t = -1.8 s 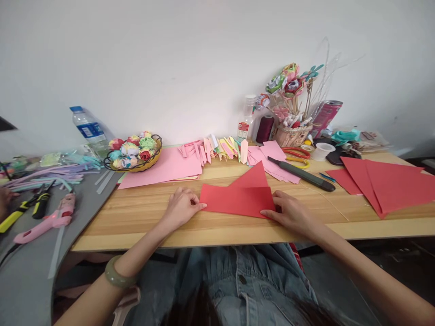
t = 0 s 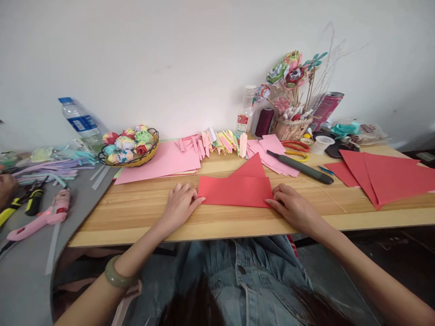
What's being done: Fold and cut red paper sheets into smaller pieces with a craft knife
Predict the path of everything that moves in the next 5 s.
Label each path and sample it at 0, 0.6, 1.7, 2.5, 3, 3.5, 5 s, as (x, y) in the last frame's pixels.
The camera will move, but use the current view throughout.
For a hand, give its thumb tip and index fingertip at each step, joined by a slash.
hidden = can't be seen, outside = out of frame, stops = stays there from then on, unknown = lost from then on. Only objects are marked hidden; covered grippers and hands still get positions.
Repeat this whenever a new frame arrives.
left hand: (203, 198)/(194, 203) (203, 199)/(194, 203) (202, 199)/(194, 204) (202, 194)/(194, 202) (202, 194)/(195, 202) (215, 203)/(232, 200) (219, 200)/(237, 197)
right hand: (267, 199)/(274, 208) (268, 195)/(273, 203) (267, 197)/(271, 201) (266, 198)/(271, 201) (267, 198)/(271, 201) (265, 205)/(249, 197) (262, 199)/(254, 193)

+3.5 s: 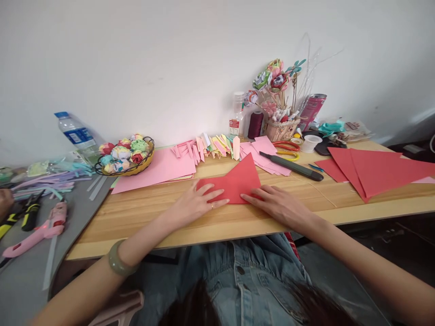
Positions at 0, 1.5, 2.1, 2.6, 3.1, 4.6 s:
red paper sheet: (237, 183) (239, 181) (240, 179) (242, 177) (244, 176) (236, 189)
left hand: (212, 206)/(227, 201) (215, 203)/(233, 198) (220, 196)/(228, 192) (225, 190)/(235, 184) (225, 187)/(235, 178) (222, 207)/(235, 193)
right hand: (260, 204)/(244, 197) (257, 199)/(249, 193) (254, 200)/(250, 194) (247, 210)/(233, 196) (243, 221)/(226, 195) (277, 216)/(268, 191)

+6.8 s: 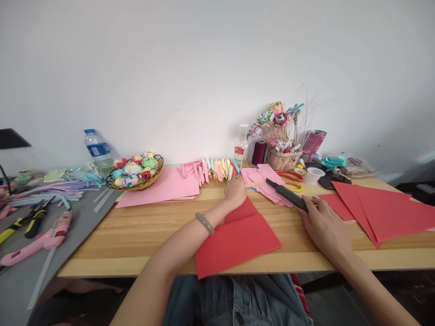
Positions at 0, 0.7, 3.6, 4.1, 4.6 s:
red paper sheet: (235, 234) (236, 235) (234, 206) stops
dark green craft knife: (291, 197) (295, 193) hidden hidden (279, 255)
left hand: (242, 188)/(243, 184) (249, 249)/(266, 253) (251, 217)/(248, 198) unknown

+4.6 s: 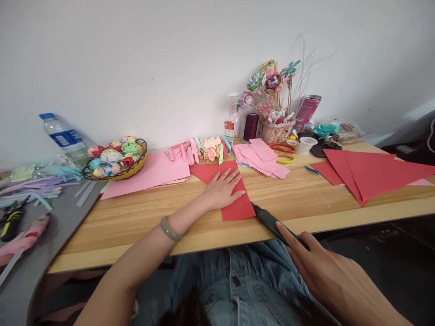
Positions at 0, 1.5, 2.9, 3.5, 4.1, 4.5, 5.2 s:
red paper sheet: (228, 185) hidden (227, 186) (229, 192) (227, 196) (227, 197) (219, 198)
red paper offcut strip: hidden hidden (225, 211) (305, 185) (359, 168) (355, 167) (355, 167)
dark green craft knife: (273, 225) (258, 180) (263, 181) stops
right hand: (295, 247)/(278, 226) (253, 182)/(250, 170) (254, 245)/(239, 238) unknown

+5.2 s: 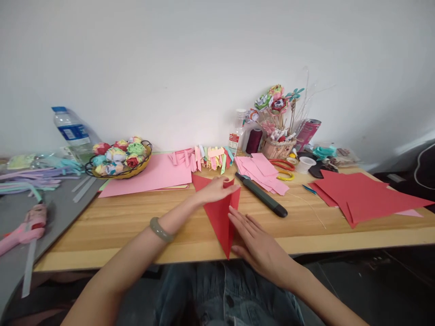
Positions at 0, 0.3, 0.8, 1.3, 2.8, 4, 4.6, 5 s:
red paper sheet: (219, 208) (217, 211) (222, 238) (223, 236) (225, 230) (224, 227) stops
left hand: (238, 189)/(232, 183) (228, 191)/(230, 183) (185, 214)/(195, 204) (206, 230)/(223, 216) (194, 228)/(201, 224) (190, 220)/(194, 216) stops
right hand: (234, 245)/(225, 215) (224, 253)/(219, 215) (246, 261)/(228, 234) (250, 234)/(235, 235) (258, 229)/(252, 218) (261, 228)/(252, 215) (264, 228)/(254, 214) (265, 230)/(253, 214)

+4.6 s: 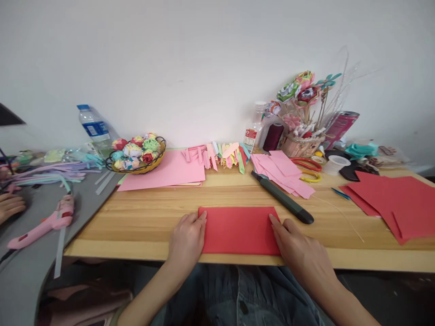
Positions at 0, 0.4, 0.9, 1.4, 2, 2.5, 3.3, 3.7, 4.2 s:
red paper sheet: (238, 230) (239, 229) (239, 229) (240, 227) (237, 214) (236, 215) (237, 214) (235, 215) (229, 216)
left hand: (202, 219)/(207, 216) (201, 218)/(207, 216) (204, 219)/(208, 215) (230, 230)/(234, 219) (228, 225)/(227, 206) (228, 227)/(223, 201) (223, 224)/(224, 203) (221, 234)/(219, 205) (199, 229)/(201, 206)
right hand: (285, 234)/(272, 218) (285, 237)/(271, 218) (283, 233)/(272, 217) (281, 231)/(270, 215) (220, 238)/(226, 205) (264, 251)/(267, 211) (224, 269)/(228, 227) (266, 262)/(259, 231) (271, 257)/(261, 233)

